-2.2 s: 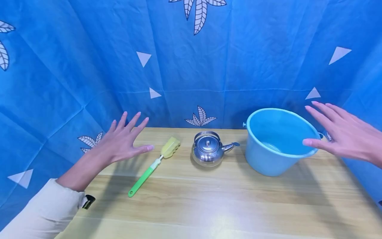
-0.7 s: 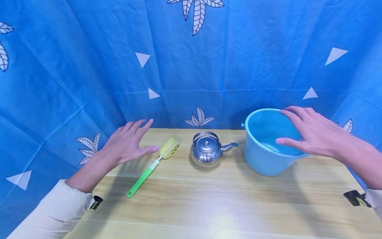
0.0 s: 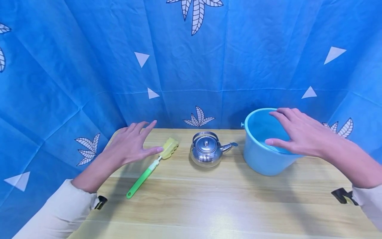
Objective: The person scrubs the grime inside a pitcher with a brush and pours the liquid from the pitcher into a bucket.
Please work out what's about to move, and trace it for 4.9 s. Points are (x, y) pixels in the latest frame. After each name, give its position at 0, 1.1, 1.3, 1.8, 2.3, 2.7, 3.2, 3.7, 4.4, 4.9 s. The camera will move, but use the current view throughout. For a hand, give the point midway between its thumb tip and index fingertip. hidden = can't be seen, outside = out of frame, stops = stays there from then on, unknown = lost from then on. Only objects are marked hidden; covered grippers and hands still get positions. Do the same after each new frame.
left hand: (156, 135) (164, 137) (166, 137) (169, 139) (171, 141) (175, 144) (179, 146) (182, 146) (187, 146) (190, 146)
right hand: (267, 128) (252, 132) (249, 132) (240, 135) (234, 137) (230, 139) (223, 142) (221, 143) (218, 147) (217, 146)

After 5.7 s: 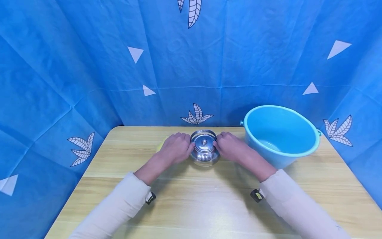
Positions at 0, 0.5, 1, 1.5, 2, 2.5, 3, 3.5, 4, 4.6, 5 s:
stainless steel teapot: (205, 149) (205, 149) (205, 150) (205, 150) (205, 152) (206, 155) (206, 157) (207, 158) (207, 161) (208, 164) (208, 165)
round steel teapot lid: (205, 143) (204, 143) (204, 142) (205, 144) (205, 145) (206, 148) (206, 150) (207, 151) (207, 154) (208, 157) (208, 158)
left hand: (188, 144) (188, 143) (187, 144) (187, 145) (188, 148) (188, 150) (189, 152) (189, 154) (189, 156) (190, 158) (190, 159)
right hand: (215, 144) (215, 145) (215, 145) (215, 146) (216, 147) (217, 150) (218, 152) (218, 153) (219, 156) (220, 159) (221, 160)

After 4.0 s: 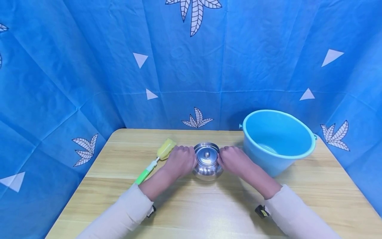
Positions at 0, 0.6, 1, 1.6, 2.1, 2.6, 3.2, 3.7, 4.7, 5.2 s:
stainless steel teapot: (207, 163) (208, 165) (208, 166) (208, 169) (208, 171) (208, 173) stops
round steel teapot lid: (207, 156) (208, 158) (208, 160) (208, 162) (208, 164) stops
left hand: (190, 158) (190, 160) (191, 161) (191, 163) (191, 165) (190, 167) stops
right hand: (219, 158) (220, 161) (221, 162) (221, 166) (221, 168) (221, 169) (220, 171) (221, 173) (220, 164) (215, 161)

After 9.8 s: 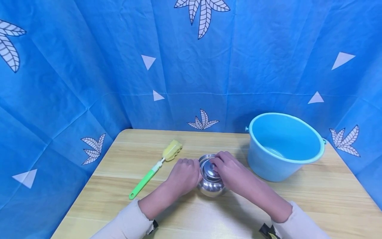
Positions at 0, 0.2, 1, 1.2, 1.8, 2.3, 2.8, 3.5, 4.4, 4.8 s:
round steel teapot lid: (213, 169) (214, 169) (216, 169) (217, 169) (221, 168) (225, 167) (231, 166) (238, 168) (247, 174) (250, 176)
right hand: (210, 166) (211, 166) (212, 167) (214, 168) (219, 166) (224, 165) (228, 164) (236, 165) (245, 171) (248, 175)

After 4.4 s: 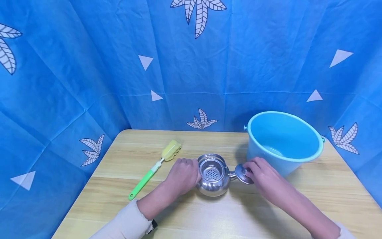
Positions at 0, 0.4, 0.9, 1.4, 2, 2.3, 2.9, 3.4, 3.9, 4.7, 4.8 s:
round steel teapot lid: (245, 173) (249, 175) (253, 177) (254, 180) (257, 184) (257, 185) (253, 187) (249, 185) stops
right hand: (244, 171) (247, 174) (251, 176) (252, 179) (257, 184) (257, 185) (251, 186) (246, 184) stops

